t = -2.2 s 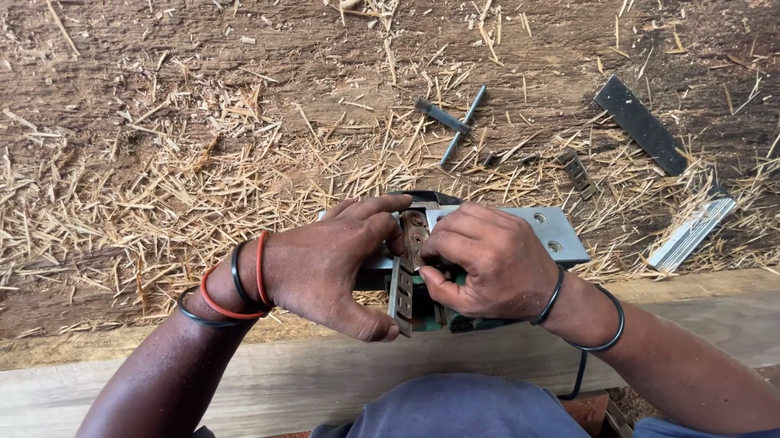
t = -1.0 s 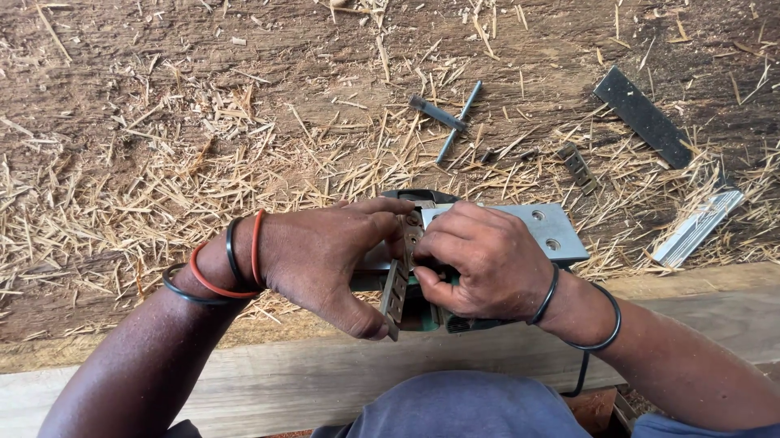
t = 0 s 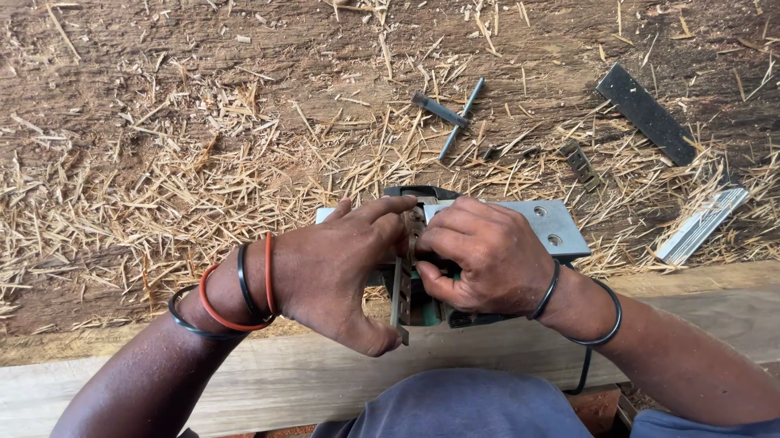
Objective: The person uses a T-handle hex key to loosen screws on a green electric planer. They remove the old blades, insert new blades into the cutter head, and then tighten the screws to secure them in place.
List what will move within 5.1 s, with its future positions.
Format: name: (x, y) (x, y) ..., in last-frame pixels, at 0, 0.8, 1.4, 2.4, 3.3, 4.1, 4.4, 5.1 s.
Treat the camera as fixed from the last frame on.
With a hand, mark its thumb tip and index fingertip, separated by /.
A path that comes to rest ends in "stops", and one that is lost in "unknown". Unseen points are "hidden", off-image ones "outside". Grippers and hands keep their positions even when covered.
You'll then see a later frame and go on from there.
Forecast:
slotted metal planer blade: (401, 299) (403, 262) (400, 241) stops
left hand: (387, 340)/(402, 256) (401, 303)/(383, 223) (395, 272)/(385, 205) (400, 281)/(391, 213) (398, 280)/(394, 209) (397, 282)/(393, 213) stops
right hand: (426, 262)/(424, 247) (452, 248)/(447, 232) (452, 255)/(447, 233) (446, 254)/(442, 230) (439, 252)/(435, 241) (429, 282)/(416, 255) (432, 282)/(416, 256) (422, 264)/(423, 256)

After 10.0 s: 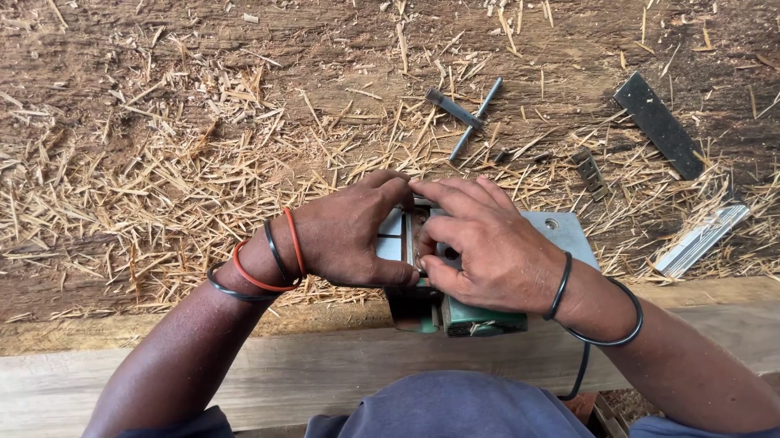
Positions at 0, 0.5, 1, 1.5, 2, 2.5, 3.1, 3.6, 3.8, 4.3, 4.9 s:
left hand: (404, 276)/(411, 207) (408, 276)/(416, 197) (408, 276)/(411, 208) (412, 278)/(407, 215) (414, 281)/(410, 214) (415, 279)/(411, 217) (407, 278)/(414, 208) (410, 280)/(401, 223) (408, 278)/(400, 219) (407, 279)/(403, 219) (410, 281)/(404, 206)
right hand: (435, 267)/(437, 256) (434, 267)/(435, 253) (441, 257)/(444, 251) (427, 219)/(433, 217) (430, 225)/(434, 212) (432, 224)/(437, 214) (436, 239)/(434, 232) (440, 251)/(426, 218) (438, 251)/(424, 218) (431, 252)/(427, 217) (447, 241)/(434, 213)

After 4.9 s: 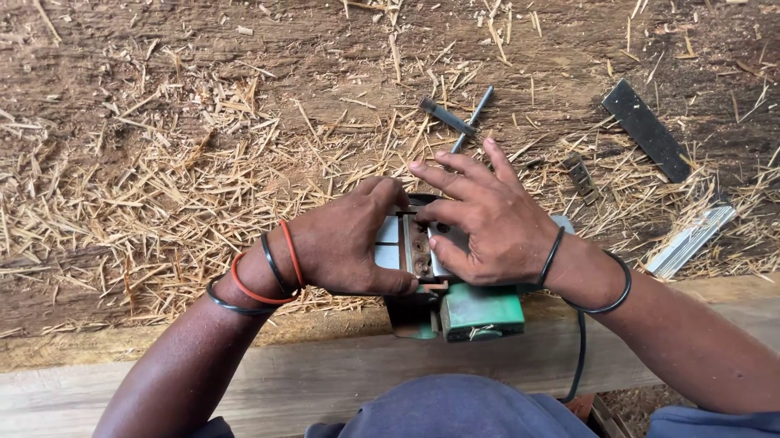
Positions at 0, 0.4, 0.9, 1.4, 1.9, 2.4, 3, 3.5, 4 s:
left hand: (403, 285)/(396, 211) (404, 286)/(406, 218) (404, 290)/(404, 222) (415, 288)/(411, 217) (409, 276)/(415, 226) (411, 278)/(417, 229) (412, 280)/(419, 229) (421, 281)/(422, 230) (420, 286)/(415, 231)
right hand: (438, 245)/(425, 218) (438, 243)/(428, 217) (439, 242)/(430, 221) (431, 224)/(433, 215) (421, 220)/(422, 208) (430, 226)/(430, 217) (434, 230)/(432, 217) (430, 229)/(435, 223) (439, 231)/(437, 225)

